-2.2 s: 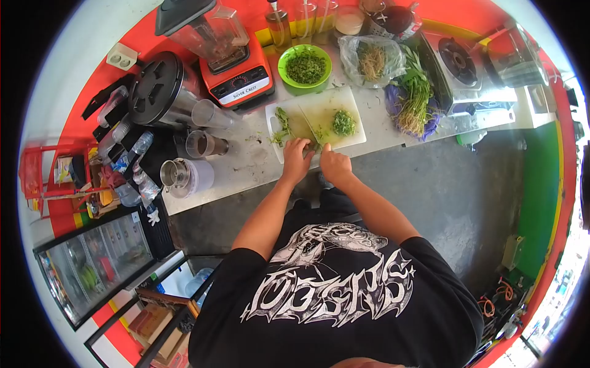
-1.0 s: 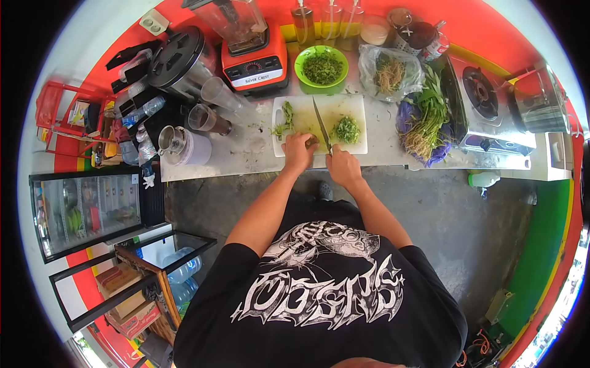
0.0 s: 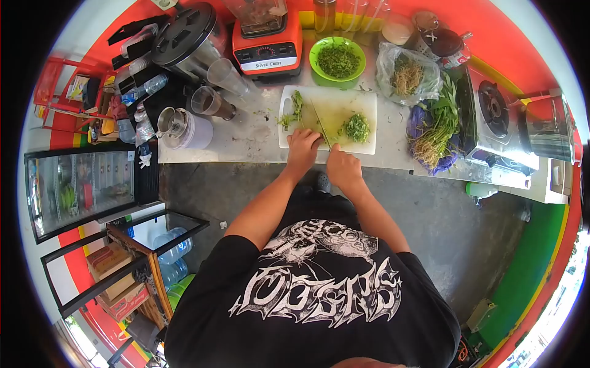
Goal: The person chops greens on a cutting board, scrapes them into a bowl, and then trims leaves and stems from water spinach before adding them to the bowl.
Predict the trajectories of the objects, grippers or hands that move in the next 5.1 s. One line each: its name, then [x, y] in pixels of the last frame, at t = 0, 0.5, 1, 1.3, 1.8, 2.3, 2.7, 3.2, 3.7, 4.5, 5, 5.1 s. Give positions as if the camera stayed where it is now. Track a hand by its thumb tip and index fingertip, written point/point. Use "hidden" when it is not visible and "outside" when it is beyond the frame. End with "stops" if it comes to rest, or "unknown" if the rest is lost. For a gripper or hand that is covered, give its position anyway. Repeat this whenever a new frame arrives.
kitchen knife: [325, 135] [324, 136] [324, 136] [321, 130] [327, 125] [331, 133] [365, 132] [378, 133] [358, 130] [334, 129] [332, 132] [330, 133]
small bunch of leafy green sprigs: [287, 120] [287, 120] [287, 120] [287, 120] [287, 120] [287, 120] [287, 119] [289, 120] [280, 126] [325, 131] stops
left hand: [320, 139]/[320, 136] [319, 140]/[320, 136] [318, 137]/[317, 134] [319, 139]/[318, 136] [316, 137]/[316, 134] [303, 136]/[302, 134] [289, 121]/[284, 116] [287, 123]/[285, 117] [281, 125]/[279, 125] [326, 134]/[323, 134] [325, 131]/[323, 125] [324, 131]/[324, 127]
right hand: [334, 160]/[339, 151] [334, 161]/[338, 153] [333, 161]/[336, 153] [331, 158]/[336, 147] [333, 151]/[339, 145] [336, 157]/[343, 152] [363, 156]/[371, 155] [373, 155]/[381, 155] [360, 153]/[368, 151] [340, 152]/[347, 148] [337, 153]/[346, 150] [335, 154]/[344, 151]

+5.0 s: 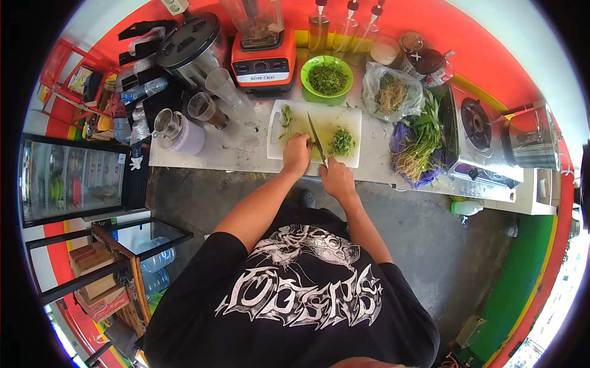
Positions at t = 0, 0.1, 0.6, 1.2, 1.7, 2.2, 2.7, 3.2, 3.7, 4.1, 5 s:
right hand: [322, 165]/[330, 163] [320, 166]/[329, 164] [322, 171]/[327, 165] [320, 171]/[325, 165] [319, 166]/[324, 161] [319, 165]/[323, 161] [316, 166]/[321, 161] [317, 163]/[322, 160] [317, 167]/[321, 162] [315, 168]/[320, 162] [311, 164]/[316, 157]

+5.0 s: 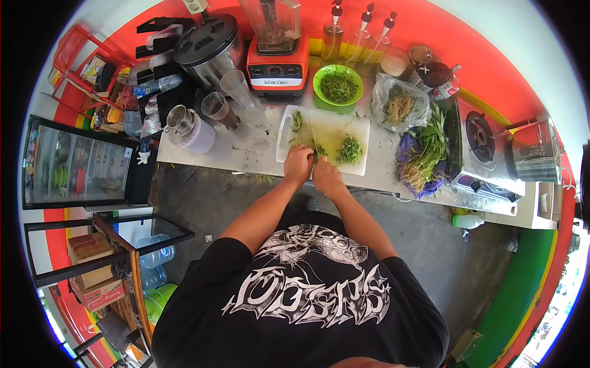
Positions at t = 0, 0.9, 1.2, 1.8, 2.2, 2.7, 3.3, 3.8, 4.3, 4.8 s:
kitchen knife: [315, 148] [334, 145] [328, 148] [336, 145] [336, 142] [335, 148] [331, 147] stops
small bunch of green leaves and stalks: [297, 121] [297, 121] [297, 121] [297, 121] [283, 121] [324, 145] [314, 152] [319, 148] [323, 147] [317, 149]
left hand: [312, 153]/[312, 152] [306, 154]/[303, 153] [303, 146]/[303, 137] [294, 135]/[291, 134] [288, 119]/[286, 119] [325, 145]/[326, 140] [309, 156]/[312, 146] [317, 149]/[319, 142] [316, 149]/[318, 144] [314, 154]/[317, 146]
right hand: [319, 169]/[324, 163] [329, 165]/[338, 164] [327, 172]/[335, 170] [336, 168]/[345, 166] [340, 164]/[347, 160] [338, 165]/[344, 164] [334, 167]/[341, 166] [334, 175]/[342, 175] [336, 174]/[341, 169] [326, 171]/[334, 171]

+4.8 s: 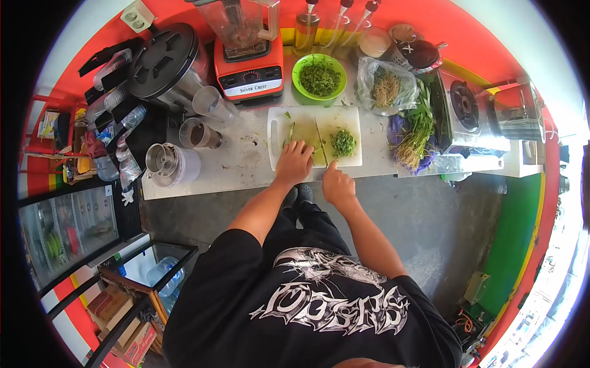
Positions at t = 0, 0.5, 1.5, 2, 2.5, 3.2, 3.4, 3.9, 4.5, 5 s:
kitchen knife: [324, 149] [319, 152] [315, 139] [314, 140] [313, 144] [310, 142] [319, 144] [312, 148] stops
right hand: [326, 171]/[334, 168] [319, 173]/[327, 170] [316, 157]/[325, 155] [318, 159]/[327, 157] [317, 164]/[325, 162] [316, 166]/[322, 162] [319, 169]/[329, 167] [316, 171]/[325, 168] stops

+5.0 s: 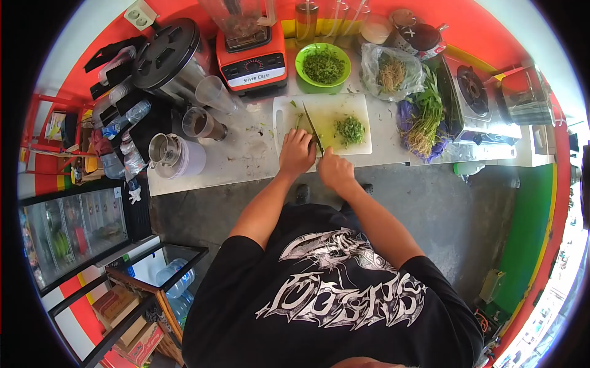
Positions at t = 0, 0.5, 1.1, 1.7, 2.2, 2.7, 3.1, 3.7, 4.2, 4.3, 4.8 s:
kitchen knife: [315, 134] [315, 137] [312, 131] [314, 138] [312, 135] [312, 136] [310, 138] [309, 141] [330, 134] [326, 133] [338, 130]
left hand: [313, 142]/[311, 137] [311, 144]/[308, 138] [310, 147]/[312, 142] [310, 146]/[311, 143] [308, 149]/[309, 146] [307, 147]/[306, 144] [307, 146]/[306, 142] [307, 145]/[305, 142] [302, 142]/[302, 133] [303, 140]/[302, 128] [304, 140]/[303, 129]
right hand: [325, 158]/[330, 156] [323, 161]/[329, 156] [324, 154]/[329, 150] [322, 162]/[328, 158] [322, 160]/[328, 156] [322, 161]/[330, 158] [322, 166]/[327, 160] [322, 170]/[326, 163] [329, 160]/[337, 158] [327, 159]/[337, 157] [339, 155]/[348, 152]

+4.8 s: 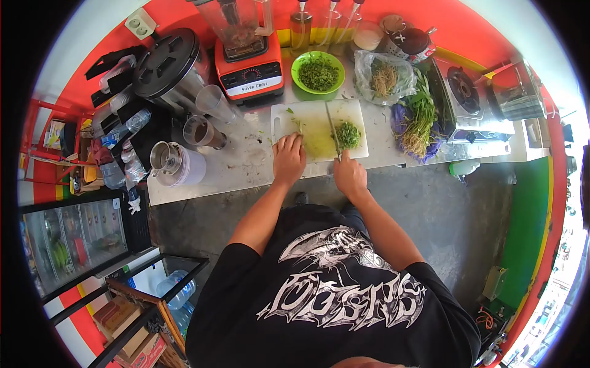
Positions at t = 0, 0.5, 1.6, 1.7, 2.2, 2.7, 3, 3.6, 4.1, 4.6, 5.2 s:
kitchen knife: [335, 135] [346, 135] [326, 143] [324, 143] [323, 146] [322, 149] [320, 147] [319, 147] [315, 139] [312, 137] [323, 140]
few thin green stalks: [298, 123] [297, 123] [315, 150] [317, 151] [319, 150] [317, 149] [317, 149] [317, 147] [317, 146] [313, 146] [310, 151]
left hand: [302, 146]/[301, 135] [294, 130]/[294, 116] [309, 152]/[311, 146] [311, 152]/[312, 146] [316, 147]/[316, 144] [316, 147]/[315, 144] [315, 149]/[314, 145] [313, 150]/[312, 143] [313, 149]/[312, 143] [312, 149]/[311, 142] [314, 154]/[312, 146]
right hand: [337, 159]/[345, 156] [349, 160]/[357, 159] [335, 164]/[342, 160] [333, 164]/[340, 161] [331, 170]/[338, 166] [331, 171]/[335, 164] [332, 171]/[334, 164] [329, 166]/[331, 159] [327, 164]/[330, 156] [325, 162]/[328, 153] [331, 164]/[334, 157]

